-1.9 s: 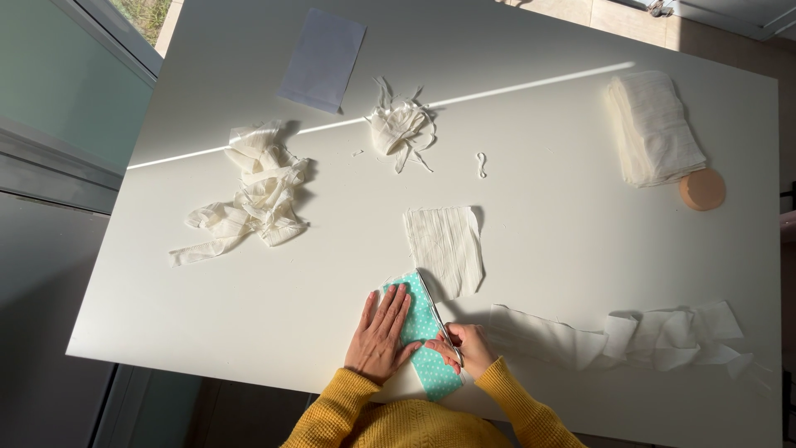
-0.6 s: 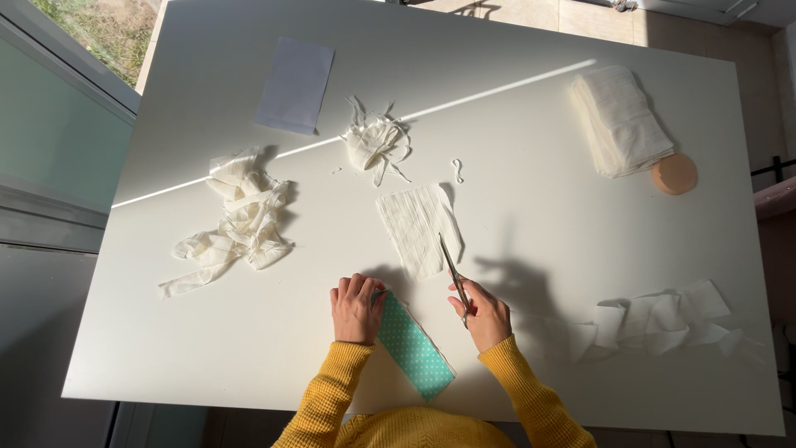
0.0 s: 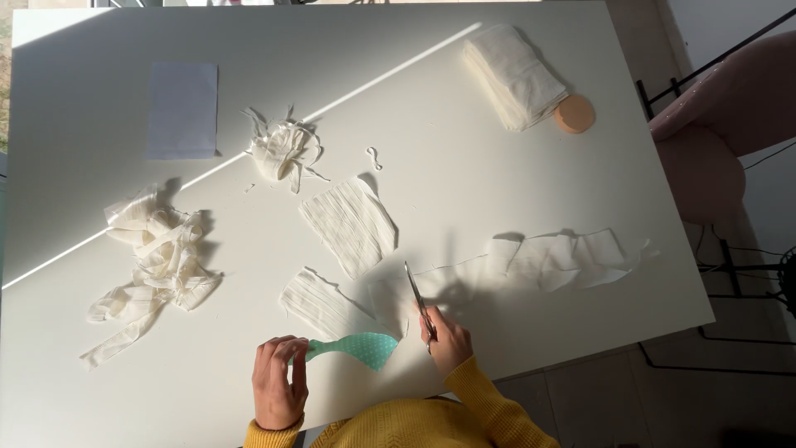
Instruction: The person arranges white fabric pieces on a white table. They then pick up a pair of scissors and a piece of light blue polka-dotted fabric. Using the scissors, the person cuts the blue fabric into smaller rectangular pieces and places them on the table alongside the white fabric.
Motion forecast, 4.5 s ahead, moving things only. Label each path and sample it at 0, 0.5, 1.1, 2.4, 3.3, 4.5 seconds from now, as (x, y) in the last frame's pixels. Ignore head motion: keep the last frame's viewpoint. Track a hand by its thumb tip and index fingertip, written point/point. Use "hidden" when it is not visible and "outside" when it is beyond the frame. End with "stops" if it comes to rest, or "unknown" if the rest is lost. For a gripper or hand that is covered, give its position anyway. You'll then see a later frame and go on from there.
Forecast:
metal scissors: (420, 306) (557, 264) (672, 248) (457, 260) (483, 252) (481, 254)
light blue polka-dot fabric: (354, 347) (440, 384) (446, 334) (400, 295) (423, 288) (430, 285)
long white fabric strip: (522, 268) (489, 278) (520, 274) (564, 259) stops
left hand: (305, 347)/(303, 341) (419, 356)/(429, 348) (396, 321)/(399, 319) (358, 304)/(346, 290) (366, 301)/(351, 286) (378, 287)/(372, 287)
right hand: (425, 322)/(424, 310) (527, 288)/(546, 278) (628, 253)/(645, 257) (441, 287)/(462, 275) (466, 280)/(485, 272) (467, 280)/(486, 270)

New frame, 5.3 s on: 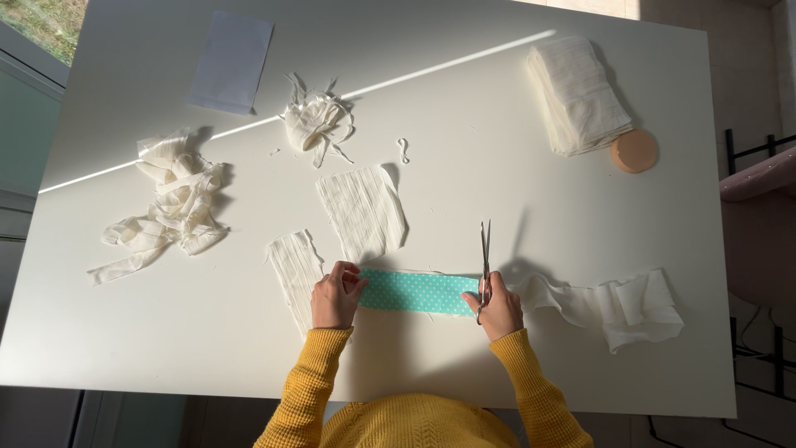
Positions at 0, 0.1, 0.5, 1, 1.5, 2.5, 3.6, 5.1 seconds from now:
metal scissors: (485, 271) (486, 272) (482, 268) (478, 271) (482, 274) (474, 354) (476, 333) (337, 281)
light blue polka-dot fabric: (418, 292) (418, 292) (416, 290) (413, 291) (413, 294) (413, 293) (411, 292) (306, 294)
left hand: (365, 281)/(355, 273) (366, 280)/(355, 273) (363, 279)/(351, 274) (360, 279)/(349, 270) (360, 280)/(348, 266) (453, 338)/(453, 295) (452, 338)/(445, 292) (292, 259)/(279, 223)
right hand: (463, 295)/(485, 291) (462, 295)/(485, 290) (460, 294)/(483, 288) (459, 296)/(480, 288) (462, 299)/(481, 290) (451, 371)/(459, 379) (452, 349)/(464, 360) (329, 323)/(349, 306)

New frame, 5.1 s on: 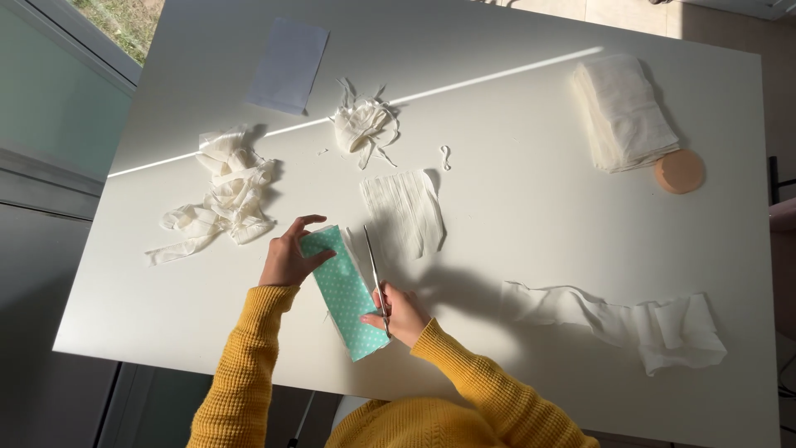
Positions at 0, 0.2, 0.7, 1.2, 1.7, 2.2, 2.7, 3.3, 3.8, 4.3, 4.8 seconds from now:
metal scissors: (377, 283) (368, 294) (370, 295) (370, 295) (370, 294) (370, 294) (391, 283) (417, 233) stops
light blue polka-dot fabric: (345, 292) (346, 295) (346, 293) (347, 295) (347, 297) (348, 296) (352, 296) (352, 290) (367, 286) (404, 270) (419, 337)
white fabric rectangle with loose thread: hidden (337, 232) hidden hidden hidden hidden (366, 301) stops
left hand: (334, 257)/(324, 222) (335, 254)/(330, 226) (334, 249)/(332, 232) (335, 246)/(331, 238) (332, 243)/(329, 238) (340, 243)/(346, 229) (329, 243)/(328, 240) (335, 253)/(337, 231) (362, 251)/(366, 229) (409, 260)/(417, 239) (427, 349)/(432, 334)
right hand: (364, 323)/(384, 308) (360, 329)/(376, 314) (358, 329)/(379, 316) (358, 328)/(379, 315) (359, 328)/(379, 316) (359, 327)/(379, 316) (372, 315)/(402, 302) (396, 285)/(396, 271) (389, 358)/(382, 354) unknown

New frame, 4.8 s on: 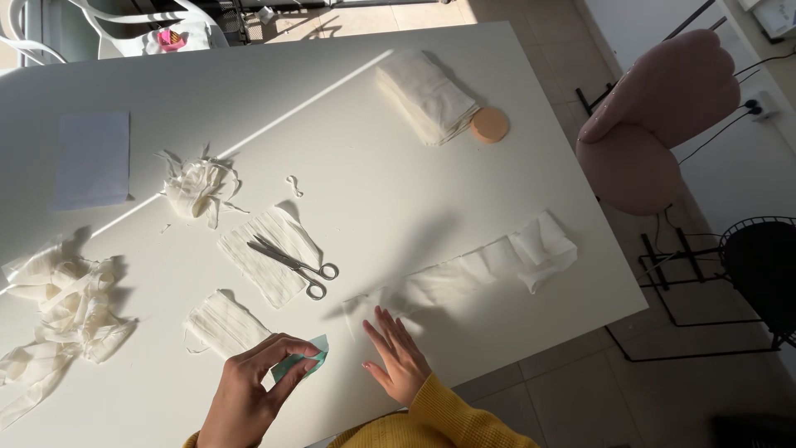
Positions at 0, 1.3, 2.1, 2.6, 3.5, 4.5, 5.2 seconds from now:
light blue polka-dot fabric: (302, 357) (382, 343) (395, 299) (403, 314) (400, 311) stops
left hand: (314, 365)/(315, 349) (330, 345)/(330, 343) (344, 312)/(339, 311) (353, 327)/(350, 325) (351, 325)/(341, 319) (350, 327)/(338, 316) (416, 334)/(404, 308)
right hand: (373, 357)/(375, 317) (438, 331)/(440, 319) (436, 281)/(436, 283) (440, 296)/(451, 301) (438, 296)/(454, 301) (437, 294)/(456, 300) (336, 274)/(343, 264)

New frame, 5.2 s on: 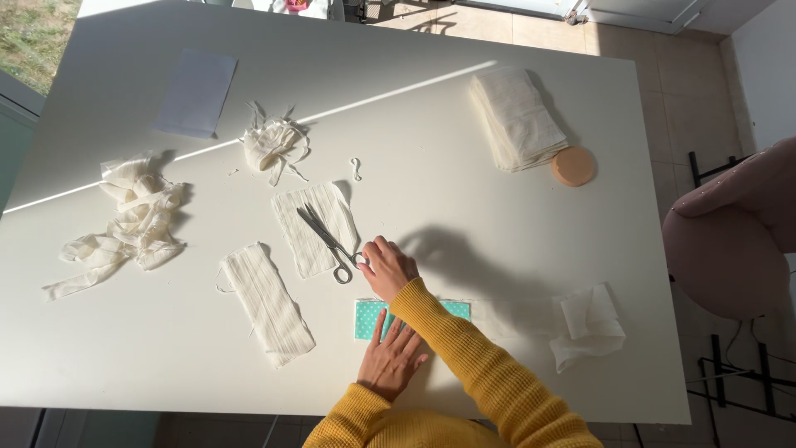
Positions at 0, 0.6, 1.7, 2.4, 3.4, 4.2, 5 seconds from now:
metal scissors: (332, 244) (322, 228) (490, 410) (472, 386) (472, 357) (482, 350) (450, 322)
light blue polka-dot fabric: (408, 320) (386, 321) (414, 323) (411, 323) (410, 322) (411, 326) (415, 348)
white fabric rectangle: hidden hidden hidden hidden hidden (410, 307) (401, 291)
left hand: (420, 351)/(418, 322) (432, 356)/(428, 319) (460, 365)/(461, 323) (459, 365)/(457, 322) (458, 365)/(451, 318) (451, 373)/(449, 331) (384, 307)/(375, 297)
right hand: (365, 265)/(375, 258) (339, 242)/(341, 229) (479, 435)/(477, 432) (452, 407)/(461, 417) (455, 378)/(462, 391) (465, 368)/(477, 382) (433, 343)/(437, 339)

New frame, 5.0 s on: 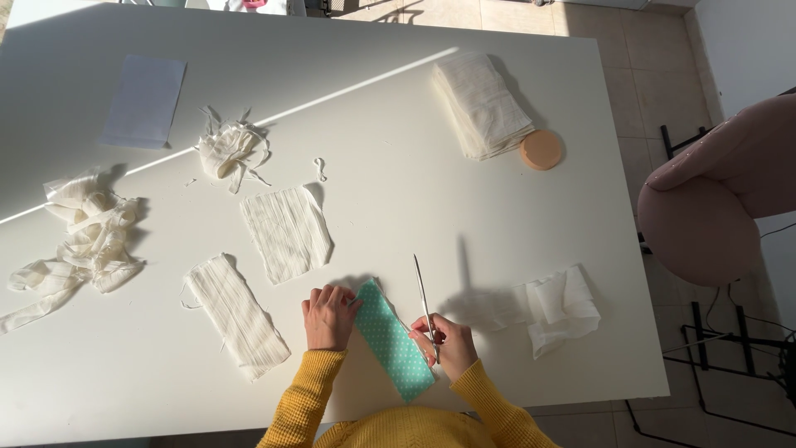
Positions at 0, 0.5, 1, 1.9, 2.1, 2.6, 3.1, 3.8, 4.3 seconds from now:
metal scissors: (427, 312) (429, 290) (467, 224) (374, 253) (384, 259) (397, 329) (400, 334) (457, 427) (415, 425)
light blue polka-dot fabric: (394, 342) (406, 350) (438, 248) (434, 228) stops
white fabric rectangle: (377, 285) (368, 304) (391, 326) (375, 323) (387, 327) (391, 316) stops
left hand: (360, 303)/(350, 294) (380, 336)/(376, 320) (366, 294)/(349, 266) (368, 373)/(353, 356) (379, 369)/(370, 359) (372, 289)/(361, 280) (384, 279)/(372, 270) (381, 344)/(377, 306) (396, 391)/(396, 390)
right hand: (411, 335)/(415, 331) (416, 310)/(431, 303) (448, 252)/(458, 248) (390, 273)/(381, 258) (397, 282)/(389, 272) (413, 347)/(408, 339) (409, 348)/(411, 339) outside outside

